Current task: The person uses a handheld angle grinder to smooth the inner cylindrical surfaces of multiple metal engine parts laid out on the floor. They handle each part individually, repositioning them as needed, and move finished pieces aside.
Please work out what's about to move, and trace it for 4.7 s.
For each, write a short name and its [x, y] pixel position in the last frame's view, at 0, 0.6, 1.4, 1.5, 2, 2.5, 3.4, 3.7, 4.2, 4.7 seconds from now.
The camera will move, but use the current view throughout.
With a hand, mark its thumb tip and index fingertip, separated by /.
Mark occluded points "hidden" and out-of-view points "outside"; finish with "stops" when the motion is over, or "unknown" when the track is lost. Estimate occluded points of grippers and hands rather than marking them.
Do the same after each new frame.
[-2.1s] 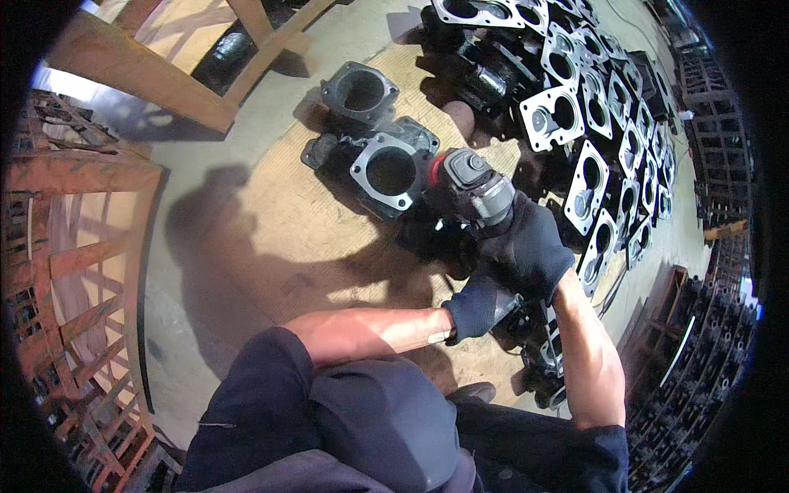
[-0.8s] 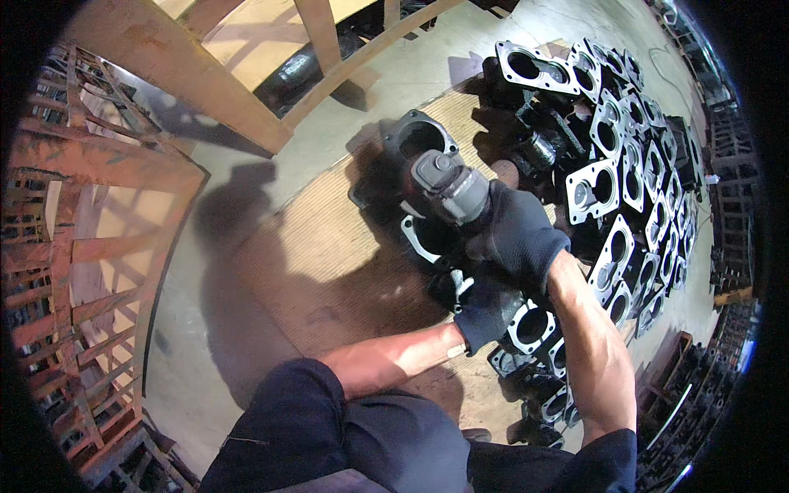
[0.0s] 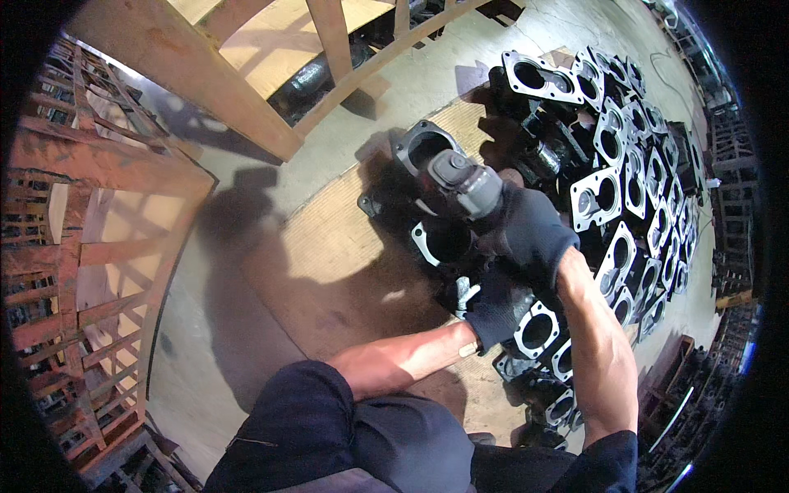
gray angle grinder: [478, 203] [483, 147] [448, 162] [449, 162] [505, 190] [494, 161] [499, 188] [480, 236] [486, 224] [502, 191]
left hand: [524, 290]/[531, 272] [516, 228]/[520, 215] [500, 234]/[506, 223] [519, 237]/[520, 227] [536, 269]/[542, 253] [530, 247]/[533, 233] [530, 282]/[533, 274] [518, 311]/[522, 296] [526, 306]/[530, 289] [529, 285]/[535, 269]
right hand: [484, 236]/[493, 203] [476, 184]/[483, 158] [457, 194]/[463, 167] [466, 189]/[472, 164] [503, 216]/[509, 188] [487, 192]/[501, 173] [502, 222]/[504, 196] [473, 268]/[488, 238] [480, 245]/[492, 225] [492, 227]/[507, 201]

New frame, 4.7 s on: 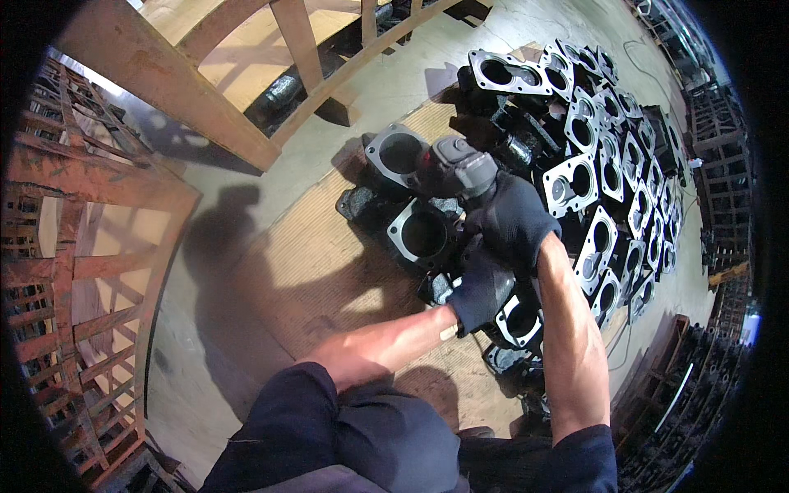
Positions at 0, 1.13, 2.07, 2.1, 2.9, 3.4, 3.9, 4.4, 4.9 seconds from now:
gray angle grinder: [476, 185] [476, 206] [454, 161] [449, 156] [477, 196] [652, 240] [693, 365] [660, 417] [637, 438]
left hand: [511, 274]/[515, 259] [508, 290]/[514, 274] [490, 232]/[494, 216] [485, 228]/[489, 213] [501, 274]/[508, 260] [624, 340]/[637, 307] [639, 419]/[645, 420] [625, 443]/[633, 438] [581, 401]/[599, 382]
right hand: [467, 220]/[481, 194] [470, 235]/[478, 206] [448, 192]/[466, 171] [445, 189]/[461, 168] [485, 225]/[497, 201] [621, 269]/[627, 233] [684, 377]/[700, 365] [655, 412]/[661, 408] [633, 438]/[637, 437]

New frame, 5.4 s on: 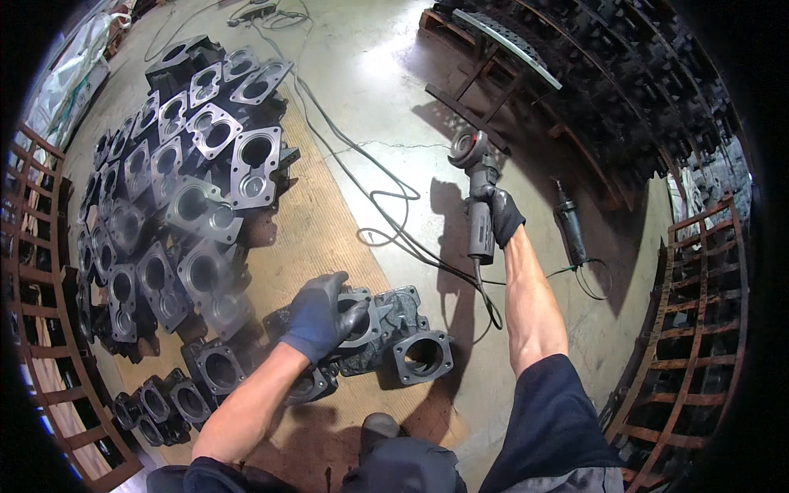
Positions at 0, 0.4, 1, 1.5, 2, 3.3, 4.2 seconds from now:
gray angle grinder: [481, 195] [487, 202] [487, 213] [477, 209] stops
flanged cast metal housing: [419, 356] [419, 356] [419, 356] [419, 356] [419, 356] [412, 333] [372, 454]
left hand: [358, 305]/[343, 277] [361, 309]/[349, 287] [377, 304]/[365, 293] [376, 295]/[365, 286] [358, 295]/[359, 275] [453, 331]/[447, 314] [343, 467]/[336, 455]
right hand: [476, 191]/[472, 197] [486, 190]/[472, 198] [490, 200]/[486, 209] [484, 260]/[488, 267] [562, 333]/[557, 330] [428, 298]/[414, 292] [380, 429]/[377, 423]

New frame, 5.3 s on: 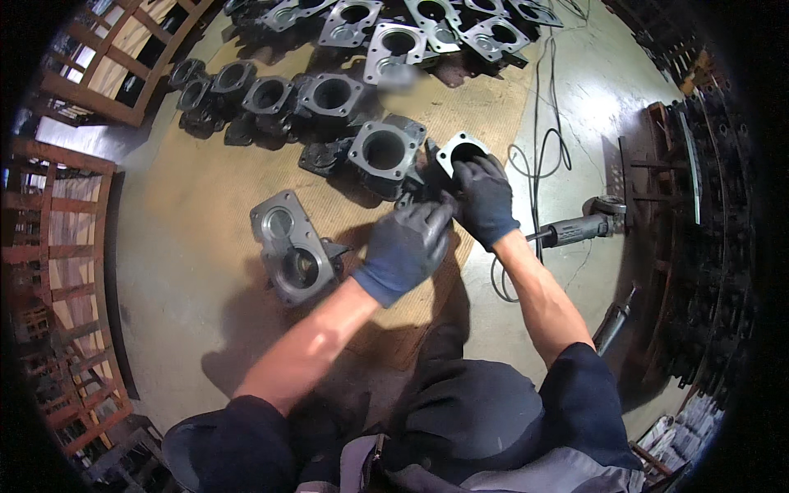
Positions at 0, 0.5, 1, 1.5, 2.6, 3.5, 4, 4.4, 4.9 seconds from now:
flanged cast metal housing: [456, 170] [483, 183] [484, 185] [472, 151] [481, 148] stops
flanged cast metal housing: [381, 154] [381, 154] [381, 154] [381, 154] [423, 266] [418, 249] [419, 247] [411, 244] [411, 244]
flanged cast metal housing: [329, 100] [329, 100] [329, 100] [329, 100] [329, 100] [329, 100] [329, 100] [329, 100] [334, 118]
left hand: [437, 235]/[439, 203] [438, 220]/[451, 194] [493, 156]/[491, 141] [476, 121]/[465, 95] [446, 216]/[418, 225] [404, 215]/[407, 196] [396, 190]/[394, 167] [340, 138]/[340, 94] [349, 108]/[343, 91]
right hand: [447, 191]/[459, 168] [488, 154]/[497, 166] [496, 146]/[491, 160] [483, 171]/[485, 170] [421, 288]/[421, 273] [435, 234]/[440, 263] [434, 237]/[437, 261] [454, 147]/[472, 159] [391, 128]/[418, 136]

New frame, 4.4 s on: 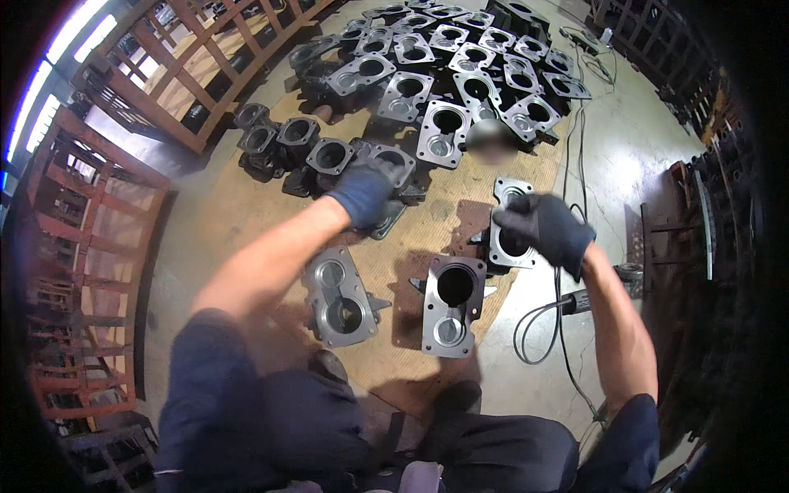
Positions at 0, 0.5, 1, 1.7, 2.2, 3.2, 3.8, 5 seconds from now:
flanged cast metal housing: [387, 170] [391, 183] [407, 198] [405, 219] [402, 226] stops
flanged cast metal housing: [329, 160] [329, 160] [329, 160] [336, 165] [317, 185] [340, 182] [337, 176] [344, 183]
flanged cast metal housing: [296, 137] [296, 137] [296, 137] [296, 137] [296, 137] [296, 137] [297, 141] [264, 273]
left hand: [396, 203]/[399, 163] [406, 176]/[401, 159] [393, 178]/[398, 170] [356, 175]/[345, 172] [347, 162]/[339, 159] [344, 168]/[339, 164] [325, 138]/[313, 123] [289, 258]/[287, 255]
right hand: [496, 223]/[510, 234] [442, 200]/[464, 207] [422, 193]/[428, 200] [387, 200]/[402, 205] [414, 162]/[423, 169] [368, 164]/[383, 164] [365, 166]/[370, 146] [371, 149]/[373, 132]

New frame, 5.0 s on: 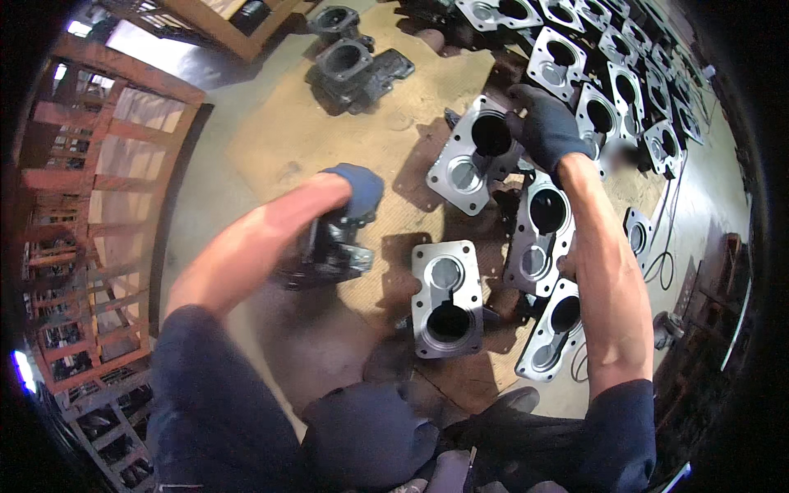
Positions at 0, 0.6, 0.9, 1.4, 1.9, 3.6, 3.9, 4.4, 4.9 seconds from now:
flanged cast metal housing: [330, 240] [358, 236] [342, 212] [330, 156] [379, 215] [386, 224] stops
flanged cast metal housing: [348, 68] [348, 68] [348, 68] [348, 68] [348, 68] [359, 92] [388, 98] stops
flanged cast metal housing: [334, 25] [334, 25] [334, 25] [334, 25] [334, 25] [334, 25] [334, 25] [332, 42] [293, 156]
left hand: [364, 222]/[359, 216] [371, 263]/[355, 225] [337, 211]/[332, 197] [332, 167]/[331, 156] [355, 230]/[352, 215] [346, 93]/[335, 80] [374, 94]/[361, 85] [347, 48]/[339, 46] [295, 122]/[282, 136]
right hand: [509, 117]/[512, 95] [553, 118]/[558, 106] [567, 140]/[570, 128] [531, 161]/[536, 148] [511, 145]/[521, 132] [494, 151]/[503, 115] stops

